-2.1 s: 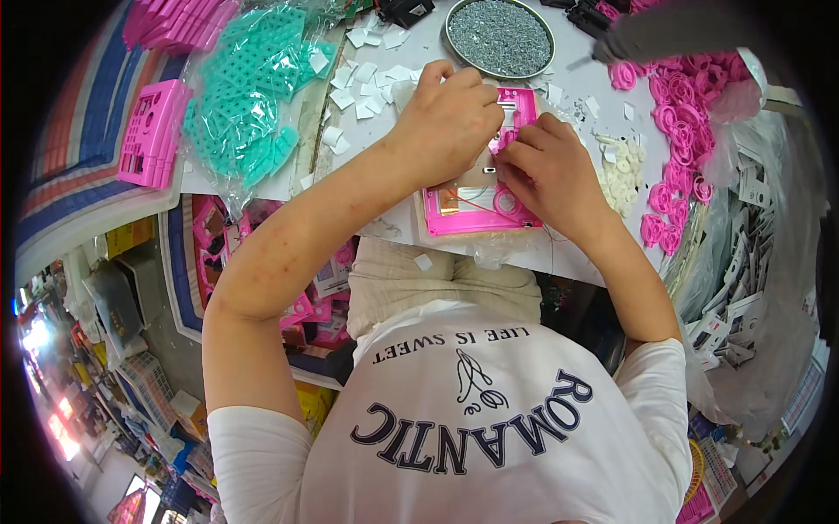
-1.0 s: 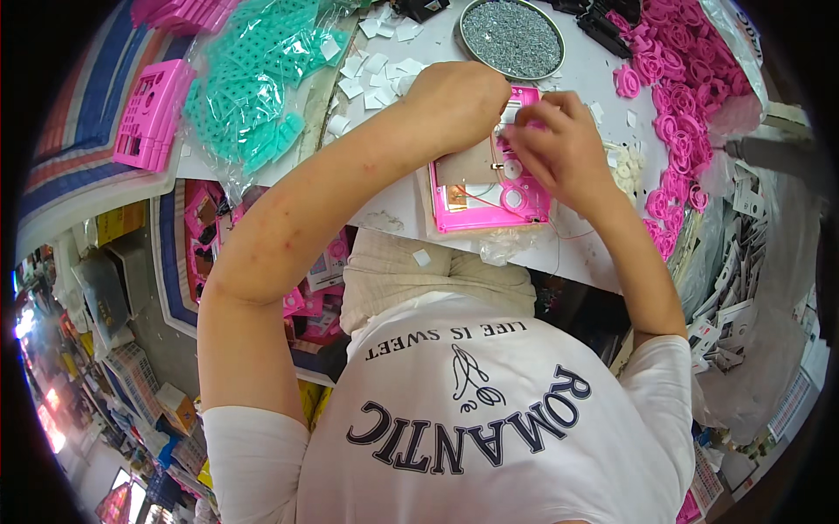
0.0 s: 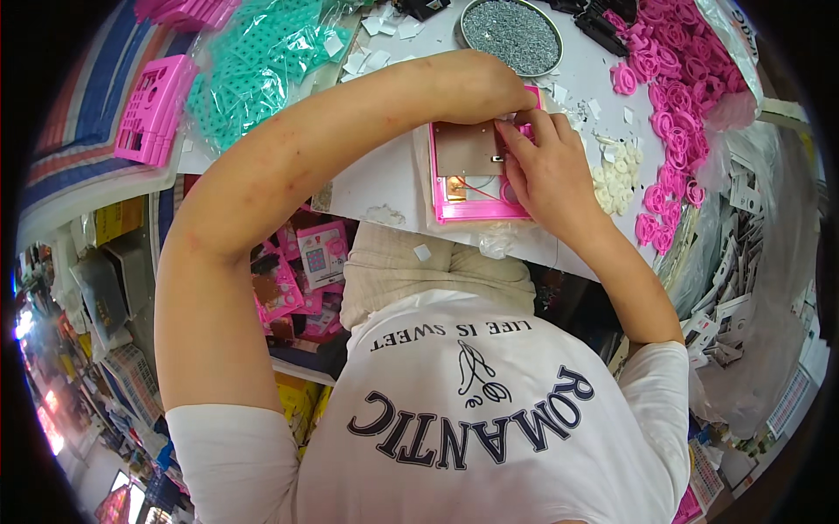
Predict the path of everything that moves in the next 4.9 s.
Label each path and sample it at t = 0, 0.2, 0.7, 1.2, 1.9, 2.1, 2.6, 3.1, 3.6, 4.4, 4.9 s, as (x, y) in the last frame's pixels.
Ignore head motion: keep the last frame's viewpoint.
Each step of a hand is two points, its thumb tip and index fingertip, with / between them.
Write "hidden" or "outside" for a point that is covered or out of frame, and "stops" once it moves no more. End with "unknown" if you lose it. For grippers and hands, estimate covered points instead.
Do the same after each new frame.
black plastic module: hidden hidden hidden hidden hidden hidden outside (530, 127) (491, 138) (495, 139) (483, 137)
left hand: (501, 108)/(505, 105) (483, 87)/(498, 81) (429, 144)/(437, 135) (445, 81)/(432, 73) (468, 106)/(469, 102) (472, 114)/(473, 107) (457, 137)/(460, 130) (457, 126)/(454, 121) (460, 129)/(459, 119) (454, 126)/(454, 123) (460, 120)/(463, 109)
right hand: (511, 156)/(502, 125) (513, 156)/(502, 122) (522, 166)/(513, 133) (475, 146)/(472, 125) (488, 98)/(484, 86) (500, 127)/(478, 94) outside (549, 133)/(550, 88) (517, 160)/(522, 117) (508, 152)/(521, 125) (506, 148)/(521, 123)

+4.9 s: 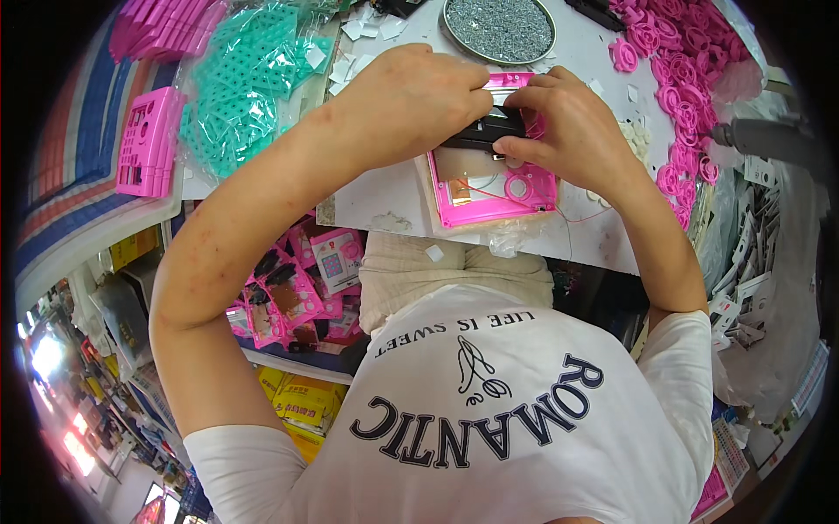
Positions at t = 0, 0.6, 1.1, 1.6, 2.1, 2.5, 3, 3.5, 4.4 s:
grey electric screwdriver: (779, 140) (779, 140) (779, 140) (779, 140) (779, 140) (779, 140) (779, 140) (779, 140) (717, 220)
left hand: (456, 118)/(457, 107) (453, 116)/(451, 108) (449, 146)/(453, 136) (455, 130)/(456, 122) (444, 142)/(449, 130) (454, 125)/(453, 110) (472, 37)/(450, 34) (505, 25)/(483, 21) (495, 199)/(495, 167)
right hand: (508, 143)/(521, 115) (503, 143)/(518, 115) (502, 151)/(497, 110) (499, 151)/(487, 111) (503, 158)/(479, 139) (501, 148)/(478, 127) (506, 146)/(482, 105) unknown

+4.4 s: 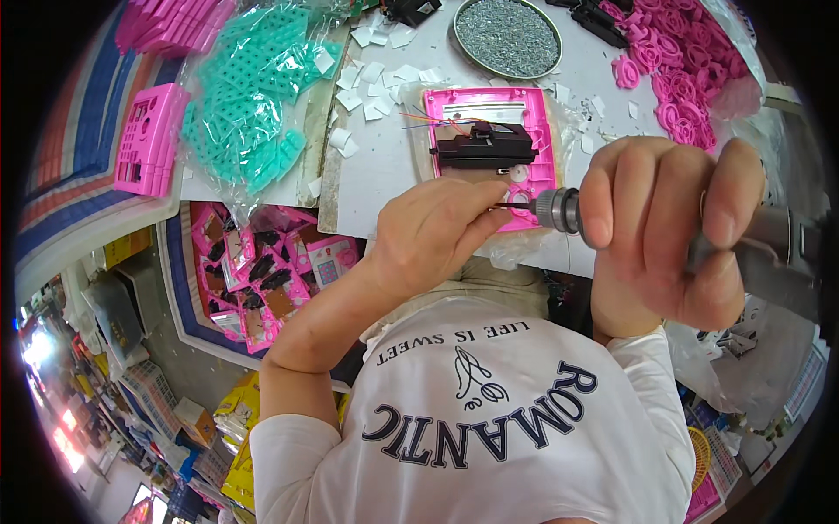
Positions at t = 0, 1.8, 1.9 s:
grey electric screwdriver: (714, 238) (630, 195) (632, 192)
left hand: (500, 212)/(502, 181) (487, 186)/(470, 156) (487, 186)/(470, 156)
right hand: (715, 297)/(718, 227) (505, 185)/(524, 155) (500, 180)/(520, 150)

